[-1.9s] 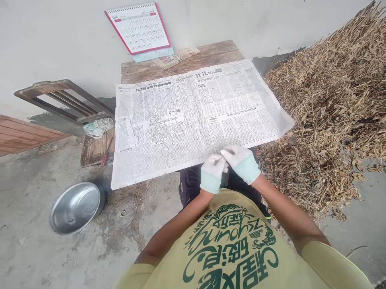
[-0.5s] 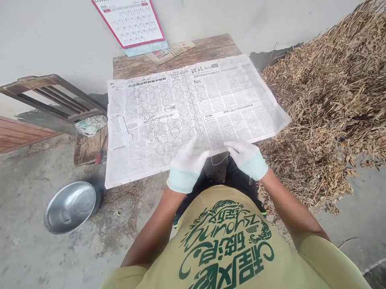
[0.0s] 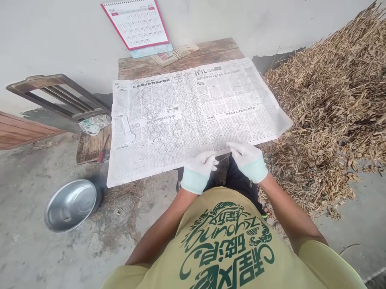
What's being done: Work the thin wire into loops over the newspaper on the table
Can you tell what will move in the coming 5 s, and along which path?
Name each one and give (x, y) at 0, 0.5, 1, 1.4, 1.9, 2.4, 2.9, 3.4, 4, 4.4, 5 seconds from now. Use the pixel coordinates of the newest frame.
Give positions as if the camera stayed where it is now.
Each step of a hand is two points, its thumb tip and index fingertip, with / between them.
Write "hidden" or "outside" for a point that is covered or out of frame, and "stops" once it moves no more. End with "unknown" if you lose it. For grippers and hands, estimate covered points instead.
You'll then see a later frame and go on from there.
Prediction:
thin metal wire loop: (222, 157) (222, 157) (222, 154) (220, 153) (222, 154) (219, 154) (216, 156) (214, 158) (222, 154) (221, 156) (220, 157)
left hand: (213, 155)/(215, 152) (212, 157)/(215, 156) (211, 152)/(214, 153) (211, 150)/(212, 151) (219, 147)/(221, 153) (214, 144)/(216, 154) (213, 145)/(215, 153) (198, 138)/(208, 139) (216, 158)/(218, 161) (213, 160)/(215, 159) (208, 159)/(213, 151)
right hand: (233, 147)/(225, 145) (232, 149)/(223, 147) (232, 144)/(226, 148) (229, 147)/(226, 151) (226, 151)/(221, 160) (226, 153)/(218, 157) (224, 155)/(220, 165) (226, 154)/(218, 156) (232, 150)/(223, 150) (230, 152)/(222, 152) (229, 151)/(221, 151)

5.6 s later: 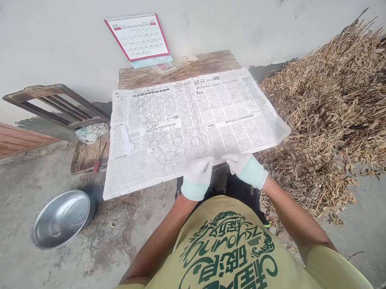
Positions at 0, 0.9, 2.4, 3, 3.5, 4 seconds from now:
thin metal wire loop: (219, 165) (222, 162) (214, 156) (224, 108) (231, 106) (237, 104)
left hand: (209, 162)/(214, 160) (212, 164)/(213, 161) (209, 151)/(212, 154) (226, 100)/(221, 102) unknown
right hand: (227, 160)/(220, 160) (231, 156)/(222, 155) (249, 149)/(239, 151) (231, 173)/(227, 179) stops

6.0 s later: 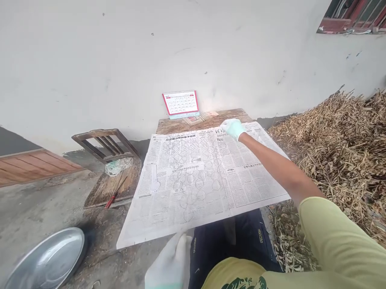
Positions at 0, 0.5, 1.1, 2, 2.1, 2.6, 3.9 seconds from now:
thin metal wire loop: (220, 131) (225, 169) (226, 185) (228, 190) (229, 191) (232, 184) (231, 195)
left hand: (185, 232)/(191, 232) (225, 176)/(225, 171) (219, 181)/(221, 180) (224, 184)/(224, 183) (225, 185)/(225, 183) (232, 199)/(232, 192) (228, 198)/(225, 193)
right hand: (221, 127)/(224, 132) (231, 165)/(232, 171) (231, 179)/(229, 182) (229, 189)/(228, 194) (229, 190)/(229, 195) (234, 185)/(231, 186) (234, 182)/(232, 187)

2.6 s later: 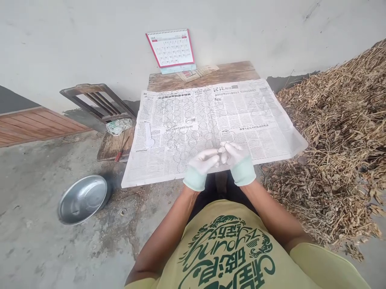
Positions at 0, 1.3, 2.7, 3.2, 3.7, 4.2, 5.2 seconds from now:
thin metal wire loop: (222, 143) (222, 154) (226, 161) (224, 159) (229, 171) (224, 165) (222, 160)
left hand: (221, 156)/(222, 151) (218, 157)/(216, 153) (214, 159)/(219, 156) (213, 158)/(219, 158) (213, 163)/(219, 163) (212, 160)/(217, 159) (216, 159)/(218, 161)
right hand: (224, 143)/(221, 145) (225, 141)/(223, 146) (232, 148)/(229, 153) (228, 152)/(224, 148) (229, 156)/(226, 162) (227, 159)/(225, 163) (231, 153)/(229, 156)

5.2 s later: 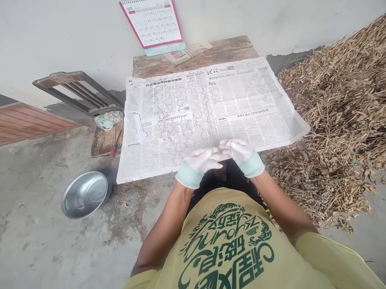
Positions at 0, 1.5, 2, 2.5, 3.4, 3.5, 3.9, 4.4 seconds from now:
thin metal wire loop: (220, 150) (210, 149) (211, 153) (214, 159) (217, 153) (217, 153) (215, 148) (213, 147)
left hand: (213, 150)/(216, 151) (192, 153)/(195, 162) (193, 152)/(194, 164) (197, 155)/(196, 167) (200, 153)/(197, 164) (200, 152)/(198, 162) (204, 153)/(208, 149) (192, 140)/(202, 140)
right hand: (228, 142)/(227, 145) (219, 143)/(216, 146) (224, 147)/(218, 150) (228, 157)/(227, 165) (231, 150)/(221, 139) (230, 147)/(222, 141) (225, 141)/(218, 141) (226, 151)/(214, 152)

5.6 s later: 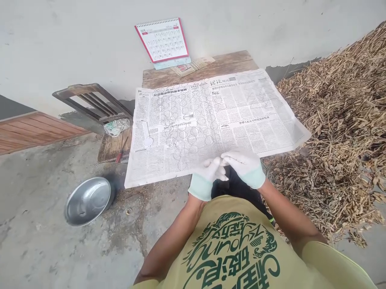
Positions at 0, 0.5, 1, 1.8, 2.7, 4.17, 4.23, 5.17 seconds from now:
thin metal wire loop: (222, 161) (229, 162) (233, 162) (232, 159) (223, 162) (225, 171) (225, 171) (226, 175)
left hand: (221, 157)/(223, 166) (233, 160)/(229, 167) (236, 162)/(236, 168) (232, 158)/(232, 161) (214, 163)/(216, 169) (221, 162)/(223, 162) (221, 162)/(223, 167) unknown
right hand: (226, 156)/(220, 161) (231, 159)/(226, 166) (233, 154)/(233, 168) (237, 156)/(231, 151) (233, 163)/(221, 154) (229, 161)/(224, 158) (229, 161)/(224, 158) (229, 164)/(228, 167)

